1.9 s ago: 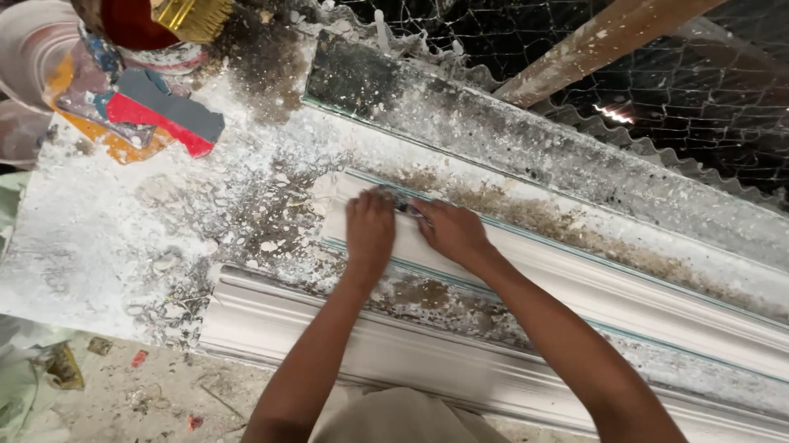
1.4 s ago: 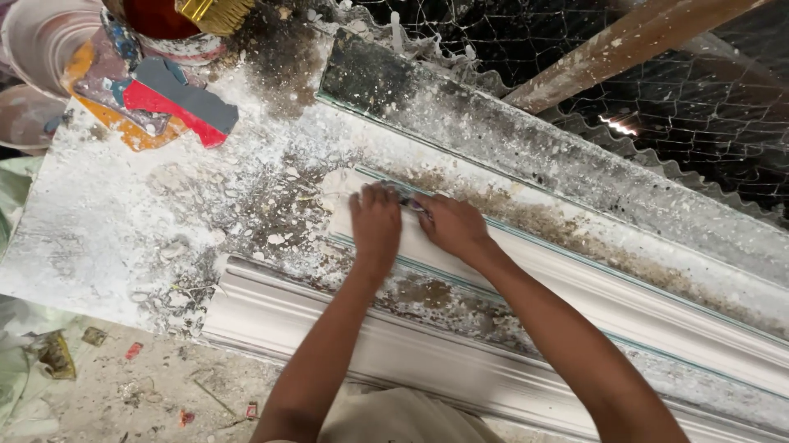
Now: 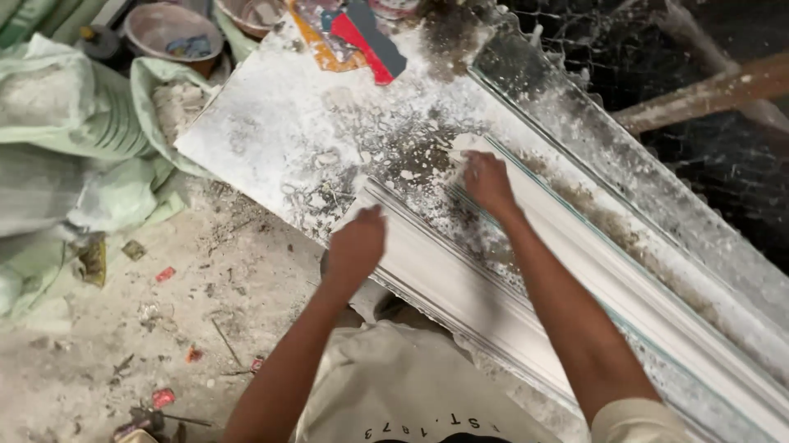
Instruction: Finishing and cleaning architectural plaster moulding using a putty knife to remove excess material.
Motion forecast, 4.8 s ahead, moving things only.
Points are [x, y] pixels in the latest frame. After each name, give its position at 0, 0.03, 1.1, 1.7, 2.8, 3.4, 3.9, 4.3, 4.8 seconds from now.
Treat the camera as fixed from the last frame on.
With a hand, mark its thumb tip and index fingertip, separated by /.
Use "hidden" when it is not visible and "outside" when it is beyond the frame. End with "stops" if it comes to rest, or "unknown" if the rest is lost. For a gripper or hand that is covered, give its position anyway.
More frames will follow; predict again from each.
putty knife: [377, 212] [389, 205] [436, 172] [442, 166] [457, 159] [451, 134] [464, 142] [443, 153] [424, 158]
left hand: [381, 220]/[377, 211] [390, 218]/[386, 209] [431, 190]/[424, 190] [440, 185]/[435, 191] [450, 165]/[440, 170] [445, 144]/[439, 147] [465, 153]/[448, 156] [456, 145]/[451, 147] [467, 150]/[455, 144]
right hand: [468, 167]/[464, 153] [469, 164]/[465, 152] [464, 146]/[468, 157] [472, 154]/[475, 148] [471, 152]/[476, 152] [469, 155]/[473, 156] stops

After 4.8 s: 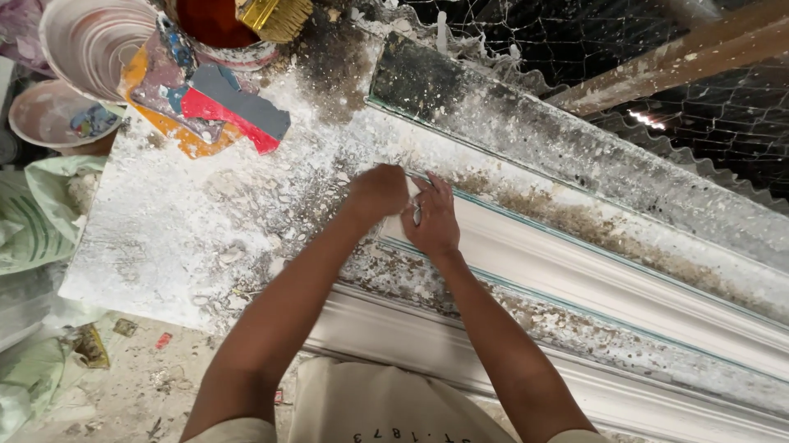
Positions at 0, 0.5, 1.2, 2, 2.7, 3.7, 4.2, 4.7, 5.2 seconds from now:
putty knife: [360, 221] [335, 247] [364, 218] [356, 205] [339, 53] [353, 31] [327, 76] [317, 205] [427, 238]
lump of excess plaster: [385, 187] [385, 187] [385, 187] [379, 181] [353, 19] hidden hidden hidden hidden
left hand: [405, 199]/[391, 191] [325, 283]/[332, 258] [361, 233]/[364, 231] [353, 216]/[357, 209] [342, 72]/[333, 48] [345, 52]/[348, 45] [322, 90]/[324, 94] [323, 244]/[310, 223] [412, 260]/[413, 237]
right hand: [406, 209]/[415, 204] [410, 206]/[415, 206] [410, 208]/[416, 207] [408, 207]/[414, 205] [404, 205]/[410, 203] [405, 201]/[410, 200] [400, 206]/[408, 206] [420, 249]/[429, 226] [502, 310]/[510, 297]

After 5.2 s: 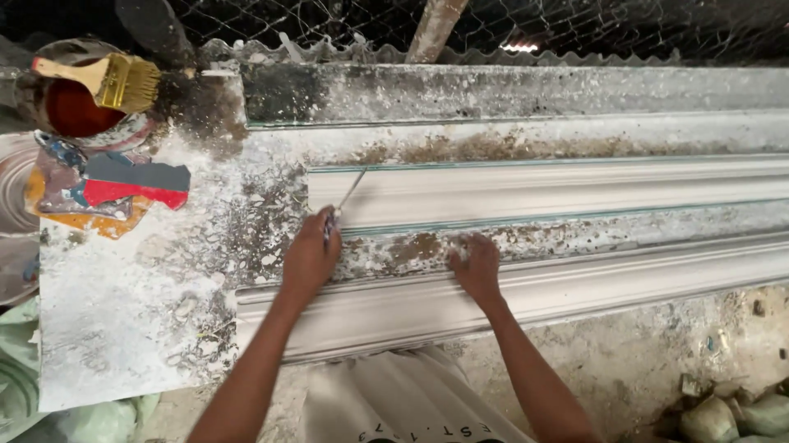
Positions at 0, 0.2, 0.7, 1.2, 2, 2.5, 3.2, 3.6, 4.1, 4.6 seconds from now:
putty knife: [340, 207] [341, 188] [312, 188] [327, 188] [427, 176] [360, 155] [317, 159] [305, 160] [309, 158] [352, 183]
left hand: [333, 230]/[329, 212] [316, 209]/[324, 187] [278, 199]/[294, 184] [296, 195]/[312, 188] [427, 220]/[419, 197] [294, 226]/[273, 216] [267, 224]/[236, 220] [264, 229]/[233, 222] [284, 240]/[251, 230] [360, 216]/[358, 205]
right hand: [453, 255]/[457, 241] [459, 251]/[481, 233] [459, 246]/[479, 230] [435, 224]/[435, 211] [431, 174]/[423, 179] [345, 161]/[368, 151] [303, 167]/[326, 154] [294, 165]/[315, 156] [299, 168]/[317, 155] [352, 173]/[341, 185]

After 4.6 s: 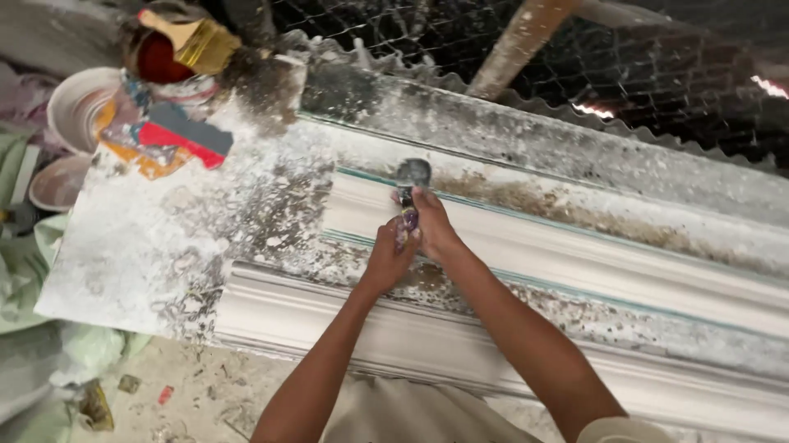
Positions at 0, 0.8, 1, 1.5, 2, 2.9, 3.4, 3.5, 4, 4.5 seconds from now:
putty knife: [409, 194] [347, 182] [384, 187] [395, 202] [520, 230] [661, 266] [461, 208] [419, 200] [614, 243] [429, 194]
left hand: [409, 227]/[410, 216] [335, 188]/[327, 175] [375, 193]/[365, 180] [354, 196]/[392, 200] [505, 230]/[500, 229] [643, 267]/[634, 265] [453, 213]/[442, 201] [413, 205]/[403, 193] [606, 250]/[588, 246] [423, 203]/[412, 190]
right hand: [413, 185]/[399, 193] [508, 299]/[522, 281] [507, 299]/[522, 279] [502, 300]/[518, 282] [501, 301]/[518, 280] [632, 330]/[647, 312] [640, 327]/[653, 311] stops

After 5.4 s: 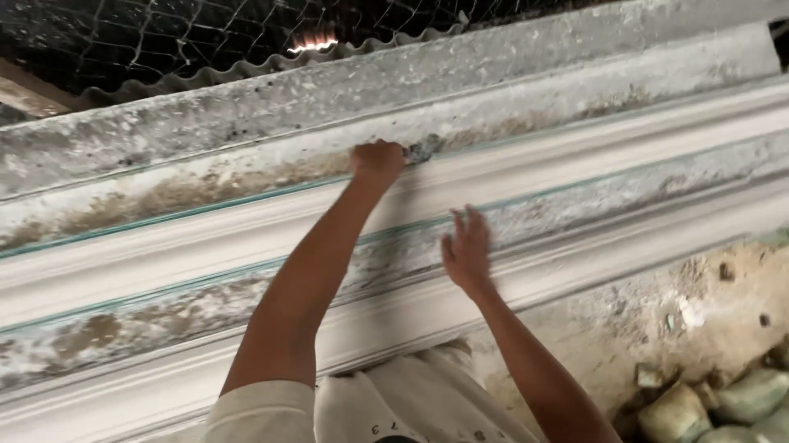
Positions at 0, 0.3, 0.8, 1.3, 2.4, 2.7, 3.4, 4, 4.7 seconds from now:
putty knife: [413, 153] [358, 159] [407, 156] [273, 192] [382, 173] [461, 161] [385, 193] [627, 136] [464, 151]
left hand: [401, 161]/[388, 162] [350, 165]/[335, 160] [397, 164]/[386, 159] [261, 202]/[250, 197] [356, 189]/[367, 170] [439, 169]/[457, 160] [344, 204]/[371, 188] [609, 155]/[609, 154] [466, 158]/[441, 156]
right hand: [445, 235]/[455, 209] [503, 216]/[516, 191] [511, 214]/[523, 190] [502, 228]/[519, 201] [587, 201]/[594, 176] [589, 204]/[598, 179] [585, 215]/[593, 190] [600, 211]/[604, 188] [674, 181]/[679, 163]

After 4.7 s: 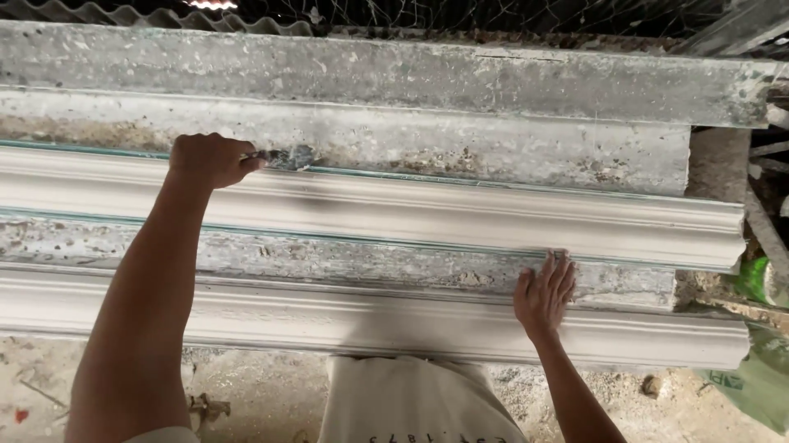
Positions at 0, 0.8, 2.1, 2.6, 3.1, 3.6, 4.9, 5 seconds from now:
putty knife: [275, 158] [320, 168] [414, 179] [312, 175] [485, 188] [363, 197] [714, 230] [729, 228]
left hand: [261, 167]/[249, 155] [309, 177]/[298, 174] [403, 185]/[396, 182] [295, 184]/[290, 176] [479, 194]/[475, 193] [338, 204]/[352, 192] [691, 236]/[685, 239] [696, 233]/[691, 238]
right hand: [527, 268]/[551, 250] [528, 268]/[555, 249] [530, 270]/[556, 249] [530, 271]/[555, 251] [533, 274]/[554, 253] [523, 281]/[547, 261] [710, 314]/[729, 286] [704, 313]/[721, 285]

